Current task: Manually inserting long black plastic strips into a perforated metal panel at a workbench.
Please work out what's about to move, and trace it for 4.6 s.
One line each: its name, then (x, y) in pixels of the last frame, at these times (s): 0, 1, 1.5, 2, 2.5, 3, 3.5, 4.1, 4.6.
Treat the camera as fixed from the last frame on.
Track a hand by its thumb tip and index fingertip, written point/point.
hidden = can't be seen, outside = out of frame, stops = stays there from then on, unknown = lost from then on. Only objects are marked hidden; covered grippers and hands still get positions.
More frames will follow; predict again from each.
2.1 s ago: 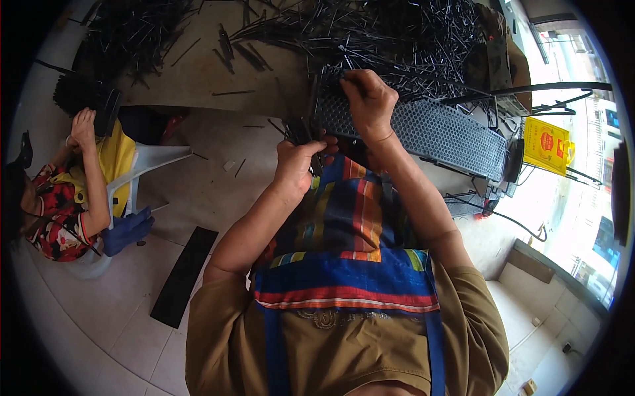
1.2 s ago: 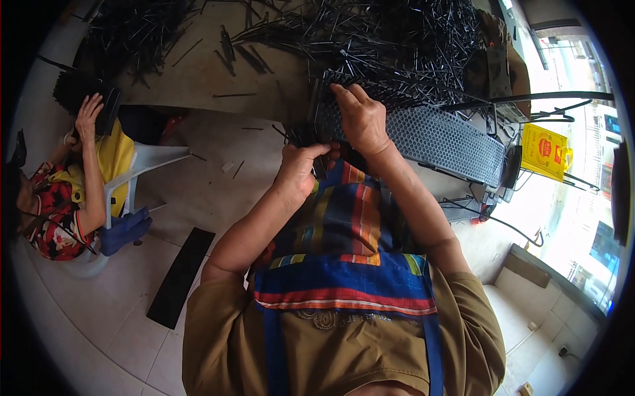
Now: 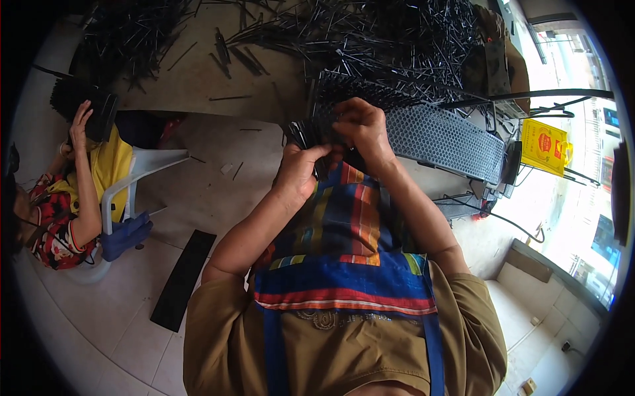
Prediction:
right hand: (338, 124)/(335, 113) (350, 95)/(350, 89) (347, 113)/(350, 108) (362, 97)/(365, 95) (354, 97)/(355, 94) (347, 110)/(348, 101) (348, 103)/(348, 96) (353, 123)/(355, 114) (354, 100)/(354, 95)

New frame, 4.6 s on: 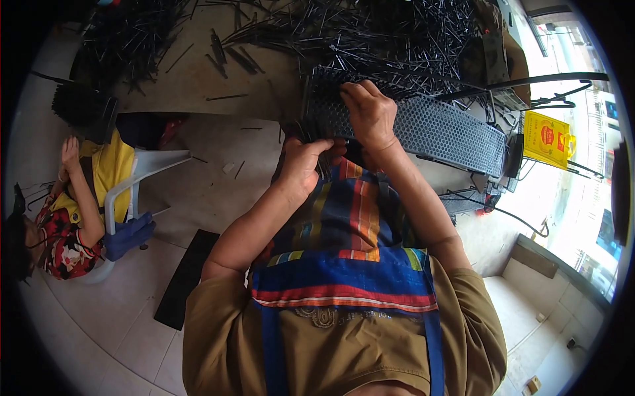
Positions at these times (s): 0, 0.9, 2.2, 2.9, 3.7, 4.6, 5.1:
bundle of black plastic strips: (311, 134) (316, 137) (321, 137) (321, 137) (327, 135) stops
left hand: (331, 141)/(333, 134) (334, 143)/(337, 136) (343, 144)/(340, 134) (340, 145)/(340, 139) (345, 147)/(347, 138) (349, 142)/(350, 138) (352, 145)/(351, 135)
right hand: (347, 95)/(347, 90) (365, 94)/(367, 90) (357, 119)/(357, 112) (366, 96)/(370, 91) (384, 94)/(389, 93) (366, 99)/(364, 91) (364, 111)/(362, 98)

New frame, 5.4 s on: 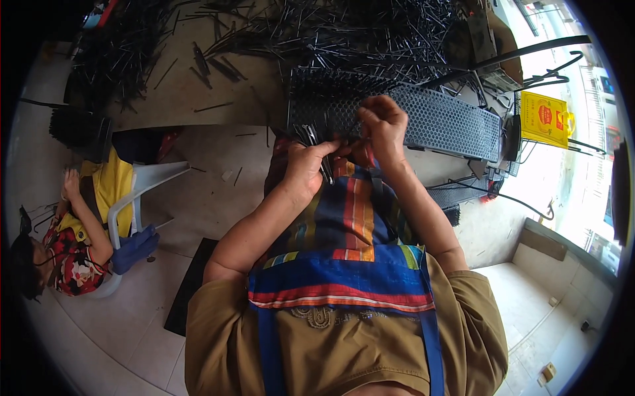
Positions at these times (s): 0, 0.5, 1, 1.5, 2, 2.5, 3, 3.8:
bundle of black plastic strips: (312, 138) (317, 138) (322, 137) (325, 137) (327, 138) (327, 138) (326, 139) (346, 136)
left hand: (338, 141)/(336, 129) (336, 142)/(338, 137) (337, 144)/(340, 134) (341, 145)/(341, 139) (345, 142)/(344, 138) (345, 144)/(343, 139) (343, 144)/(343, 141) (360, 140)/(363, 138)
right hand: (360, 111)/(362, 107) (351, 101)/(350, 97) (377, 92)/(379, 89) (370, 90)/(372, 87) (368, 94)/(368, 86) (359, 107)/(359, 102) (359, 98)/(356, 90) (400, 88)/(407, 85)

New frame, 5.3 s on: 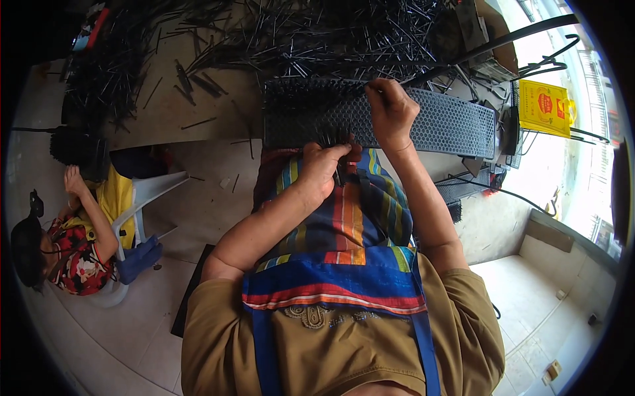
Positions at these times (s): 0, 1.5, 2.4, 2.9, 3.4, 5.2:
right hand: (371, 86)/(374, 83) (362, 99)/(365, 90) (362, 92)/(364, 85) (368, 116)/(369, 104) (369, 92)/(374, 90) (358, 107)/(357, 97)

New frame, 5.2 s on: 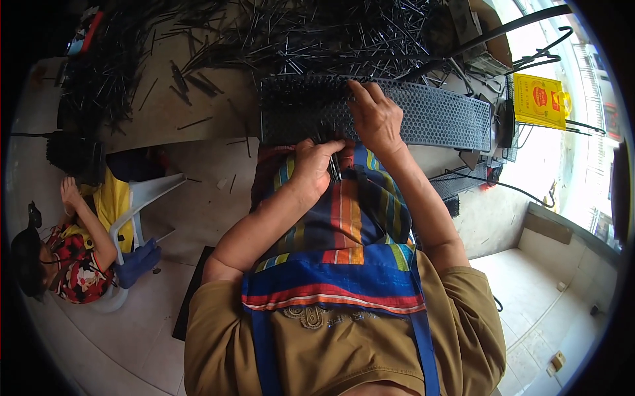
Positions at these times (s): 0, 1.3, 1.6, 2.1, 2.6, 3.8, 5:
bundle of black plastic strips: (327, 139) (322, 138) (324, 139) (324, 138) (325, 138) (326, 140) (312, 141)
left hand: (343, 142)/(344, 138) (340, 134)/(343, 139) (337, 141)/(339, 138) (338, 138)/(340, 134) (337, 144)/(339, 139) (337, 146)/(337, 140) (326, 144)/(325, 140)
right hand: (355, 102)/(354, 92) (365, 95)/(371, 92) (353, 88)/(361, 85) (348, 117)/(348, 109) (363, 88)/(367, 86) (357, 102)/(355, 95) (333, 101)/(333, 94)

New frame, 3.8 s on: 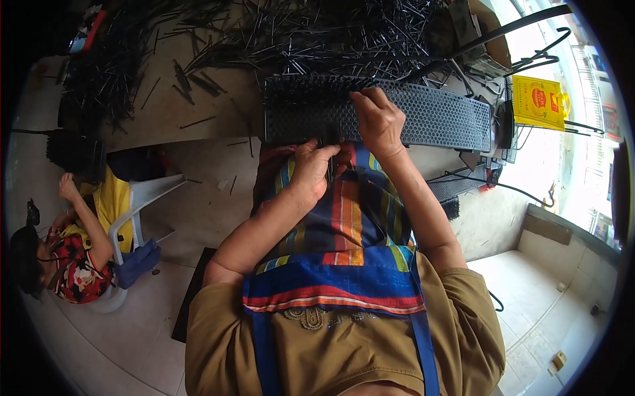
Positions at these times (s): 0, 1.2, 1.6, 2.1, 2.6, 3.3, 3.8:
bundle of black plastic strips: (328, 140) (314, 140) (316, 141) (315, 141) (319, 142) stops
left hand: (339, 146)/(339, 139) (328, 143)/(328, 139) (327, 144)/(326, 138) (327, 144)/(329, 137) (332, 142)/(333, 136) (330, 145)/(331, 139) (334, 147)/(335, 141)
right hand: (359, 101)/(357, 95) (335, 100)/(336, 94) (334, 105)/(332, 98) (342, 103)/(338, 90) (338, 120)/(339, 113) (359, 91)/(363, 89) (362, 92)/(364, 89)

